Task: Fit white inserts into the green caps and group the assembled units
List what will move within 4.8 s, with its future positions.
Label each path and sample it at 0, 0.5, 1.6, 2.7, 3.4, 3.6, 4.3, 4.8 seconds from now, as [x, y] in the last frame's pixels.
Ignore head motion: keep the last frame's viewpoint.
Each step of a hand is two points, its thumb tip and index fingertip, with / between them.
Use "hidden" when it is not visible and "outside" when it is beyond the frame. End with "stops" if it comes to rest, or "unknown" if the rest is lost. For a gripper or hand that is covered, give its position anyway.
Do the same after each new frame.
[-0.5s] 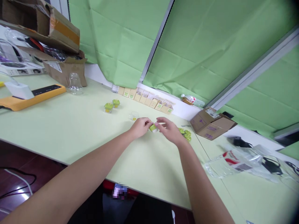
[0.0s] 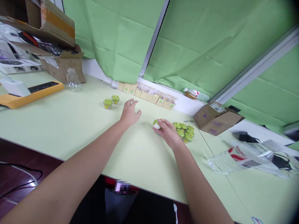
green cap unit with white insert: [156, 124] [156, 122] [153, 126] [164, 128] [169, 128] [170, 128] [170, 128] [153, 126]
green cap unit with white insert: [108, 103] [108, 103] [108, 103] [108, 103] [147, 123] [156, 128] [150, 126] [118, 107]
small clear cup: [137, 109] [155, 130] [154, 132] hidden hidden hidden hidden hidden
left hand: [142, 113]/[141, 106] [155, 135]/[154, 127] [155, 130]/[154, 127] [130, 112]/[126, 105] [146, 126]/[148, 116] [155, 136]/[158, 124] [151, 131]/[150, 123] [150, 125]/[154, 119]
right hand: [158, 120]/[159, 121] [161, 118]/[158, 119] [154, 124]/[153, 124] [169, 126]/[165, 122] [157, 123]/[154, 120] [152, 126]/[150, 125] [167, 124]/[167, 124] [162, 120]/[160, 118]

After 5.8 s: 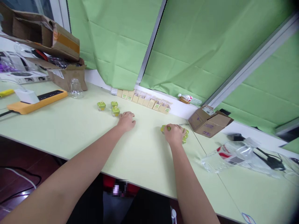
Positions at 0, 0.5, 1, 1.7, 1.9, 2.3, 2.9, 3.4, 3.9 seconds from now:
green cap: hidden [154, 122] [152, 126] [148, 130] [147, 129] [147, 129] [148, 129] [148, 130] [145, 126]
white insert: hidden [151, 124] [150, 129] [151, 133] [150, 132] [150, 132] [151, 134] [151, 136] [148, 129]
small clear cup: hidden [143, 125] [138, 121] [132, 121] stops
left hand: [135, 122]/[135, 118] [146, 131]/[148, 124] [141, 123]/[143, 116] [150, 135]/[158, 129] [150, 134]/[157, 127] [151, 134]/[158, 128] [150, 136]/[155, 127] [148, 132]/[153, 128] [148, 128]/[150, 127]
right hand: [167, 126]/[166, 127] [159, 120]/[158, 122] [150, 128]/[151, 125] [150, 130]/[149, 129] [150, 130]/[149, 129] [150, 131]/[148, 128] [151, 132]/[148, 132] [153, 138]/[146, 133] [147, 128]/[148, 129]

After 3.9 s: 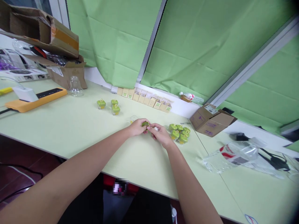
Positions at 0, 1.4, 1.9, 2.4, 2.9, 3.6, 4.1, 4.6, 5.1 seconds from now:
green cap: [145, 124] [147, 129] [145, 126] [143, 122] [141, 120] [142, 121] stops
left hand: [149, 127]/[151, 126] [151, 121]/[153, 123] [149, 119]/[152, 123] [144, 116]/[146, 119] [147, 123]/[145, 121] [147, 127]/[145, 121] [145, 128]/[145, 120] [149, 129]/[148, 122] [149, 126]/[146, 118]
right hand: [148, 127]/[149, 128] [149, 127]/[146, 126] [148, 126]/[145, 126] [150, 123]/[148, 122] [150, 125]/[150, 125] [154, 123]/[154, 123] [157, 122]/[157, 121] [157, 122]/[158, 121] [154, 123]/[154, 123]

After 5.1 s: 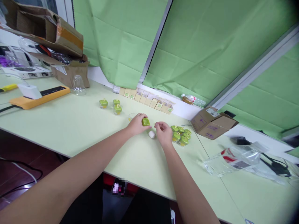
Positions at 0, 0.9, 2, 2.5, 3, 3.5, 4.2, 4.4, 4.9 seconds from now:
green cap: [146, 122] [150, 123] [150, 126] [150, 126] [153, 124] [156, 126] [157, 123] [157, 123] [149, 119]
left hand: [151, 127]/[148, 119] [149, 127]/[155, 120] [148, 127]/[158, 122] [149, 127]/[158, 121] [152, 126]/[160, 120] [155, 130]/[163, 121] [156, 123]/[155, 123] [156, 122]/[157, 123] [147, 116]/[147, 118]
right hand: [156, 124]/[156, 124] [153, 124]/[152, 124] [153, 124]/[150, 126] [152, 124]/[150, 123] [154, 122]/[155, 120] [156, 124]/[155, 122] [157, 123]/[158, 121] [157, 122]/[157, 120] [149, 134]/[150, 133]

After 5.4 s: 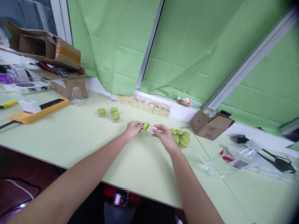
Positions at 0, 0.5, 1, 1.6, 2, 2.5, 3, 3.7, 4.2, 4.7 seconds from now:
white insert: [154, 129] [153, 130] [154, 130] [155, 128] [154, 126] [150, 127] stops
right hand: [152, 129]/[154, 128] [154, 130]/[154, 126] [154, 130]/[156, 127] [155, 128]/[157, 126] [153, 128]/[155, 123] [149, 129]/[151, 123] stops

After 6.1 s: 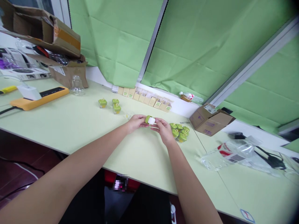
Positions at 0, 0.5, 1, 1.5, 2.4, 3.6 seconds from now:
green cap: [148, 119] [152, 126] [156, 122] [148, 124] [148, 123] [147, 121]
white insert: [152, 121] [153, 130] hidden hidden hidden hidden
small clear cup: [128, 116] [128, 116] [142, 122] [147, 129] hidden hidden
left hand: [150, 119]/[150, 119] [147, 115]/[148, 116] [144, 128]/[145, 117] [152, 137]/[152, 122] [151, 128]/[151, 118] [150, 125]/[150, 119]
right hand: [156, 119]/[154, 119] [151, 124]/[152, 124] [158, 118]/[157, 119] [151, 120]/[150, 121] [151, 119]/[150, 121] [149, 119]/[149, 121]

